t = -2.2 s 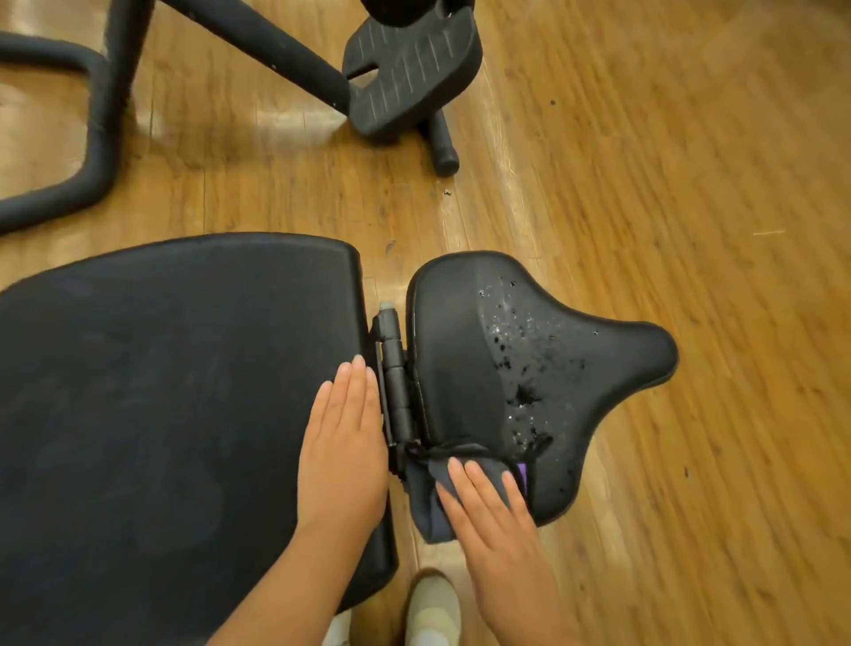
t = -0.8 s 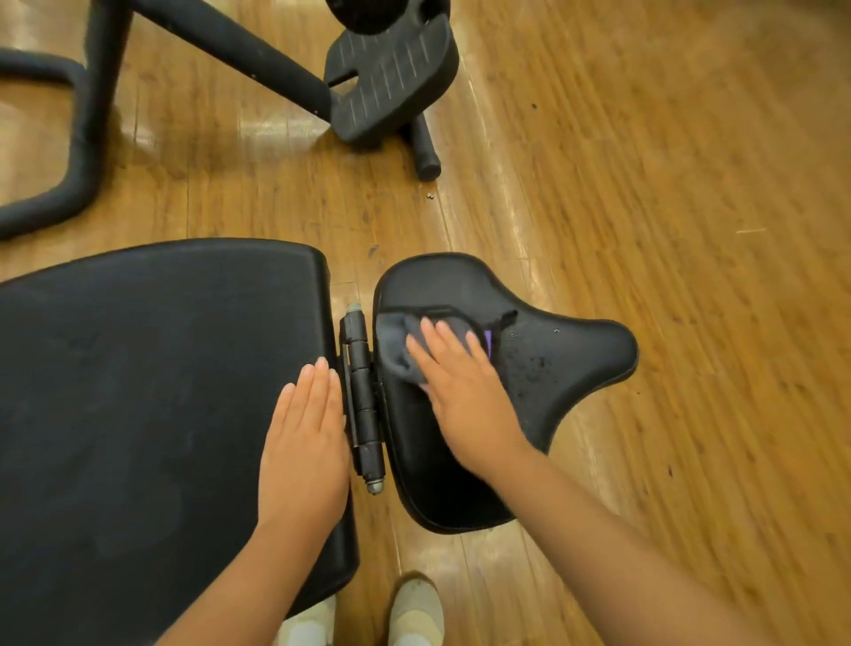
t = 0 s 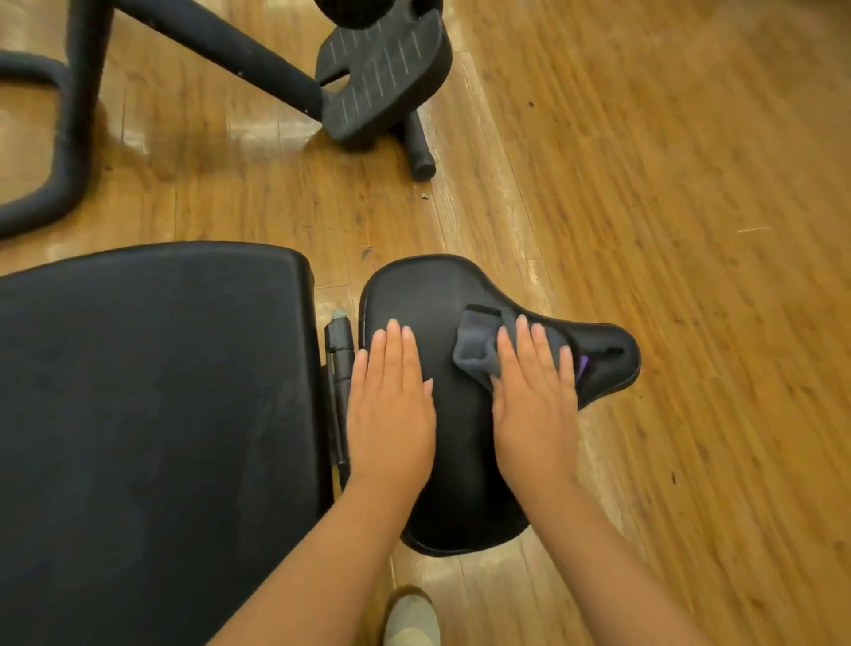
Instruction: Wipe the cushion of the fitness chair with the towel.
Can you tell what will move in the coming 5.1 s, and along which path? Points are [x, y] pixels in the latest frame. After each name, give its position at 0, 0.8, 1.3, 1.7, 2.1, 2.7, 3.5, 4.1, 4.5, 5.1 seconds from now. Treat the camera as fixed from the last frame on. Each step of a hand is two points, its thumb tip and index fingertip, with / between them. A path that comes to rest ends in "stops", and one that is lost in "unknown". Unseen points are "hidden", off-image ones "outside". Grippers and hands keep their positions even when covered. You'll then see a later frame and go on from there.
gray towel with black trim: [512, 349] [473, 413] [485, 472] [594, 319] [539, 298] [444, 256] [601, 315] [589, 351] [473, 486] [463, 352]
right hand: [500, 370]/[507, 333] [476, 449]/[463, 396] [485, 480]/[491, 426] [574, 315]/[583, 300] [522, 288]/[519, 299] [457, 265]/[444, 244] [594, 336]/[590, 297] [568, 394]/[579, 351] [469, 500]/[458, 468] [446, 380]/[439, 336]

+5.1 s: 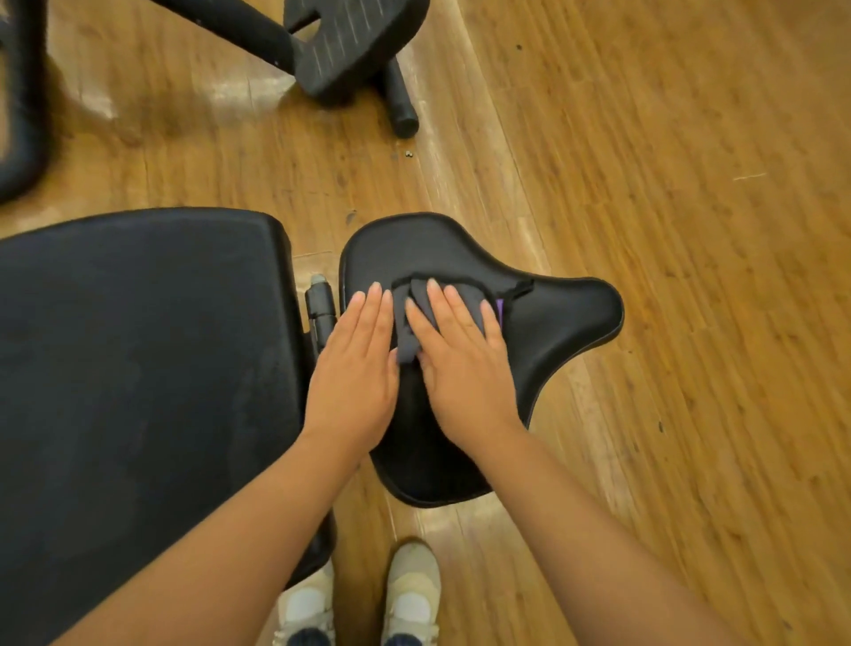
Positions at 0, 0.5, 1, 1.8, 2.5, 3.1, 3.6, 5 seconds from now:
gray towel with black trim: [443, 317] [394, 220] [439, 428] [434, 225] [412, 317] [472, 433] [574, 271] [414, 477]
left hand: [396, 345]/[381, 294] [391, 349]/[366, 298] [376, 353]/[357, 305] [379, 352]/[357, 305] [378, 353]/[356, 308] [380, 351]/[352, 306] [380, 353]/[352, 310] [387, 456]/[398, 472]
right hand: [426, 346]/[418, 302] [385, 229]/[376, 202] [427, 473]/[405, 413] [422, 242]/[424, 203] [410, 360]/[394, 321] [466, 476]/[462, 423] [565, 278]/[553, 287] [415, 484]/[395, 490]

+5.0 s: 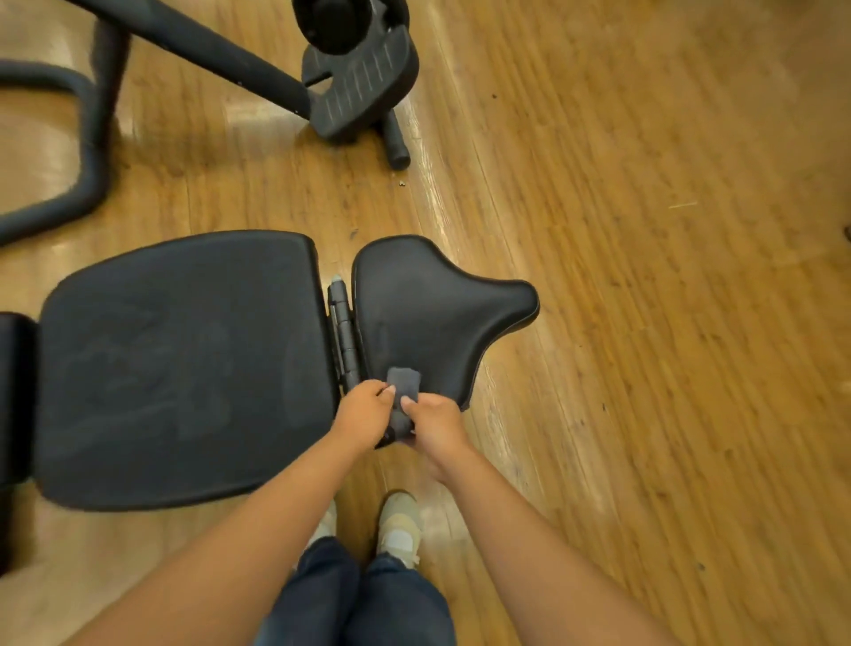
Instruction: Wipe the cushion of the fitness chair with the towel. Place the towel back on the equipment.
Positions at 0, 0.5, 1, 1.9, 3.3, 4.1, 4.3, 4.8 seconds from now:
gray towel with black trim: [402, 398] outside outside hidden outside outside outside outside
left hand: [385, 385]/[392, 398] outside unknown
right hand: [402, 402]/[390, 403] [286, 615]/[285, 631] unknown

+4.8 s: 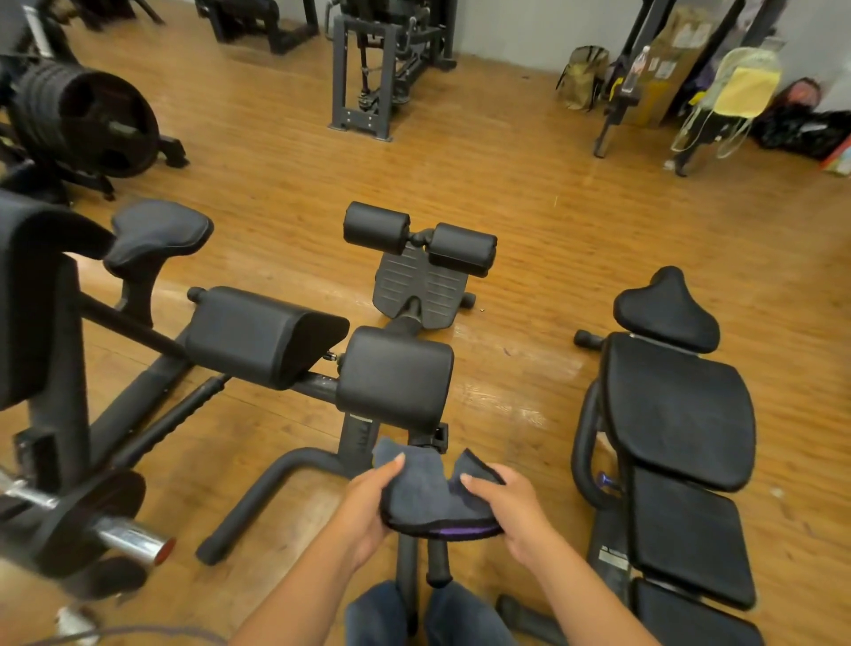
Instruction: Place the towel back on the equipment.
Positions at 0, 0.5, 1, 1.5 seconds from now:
gray towel with black trim: [436, 495] [447, 499] [428, 515] [425, 513]
left hand: [407, 463]/[415, 467] [395, 485]/[389, 504] [380, 503]/[373, 520] [396, 502]/[389, 517]
right hand: [460, 476]/[467, 470] [508, 476]/[505, 487] [477, 492]/[477, 504] [460, 494]/[459, 502]

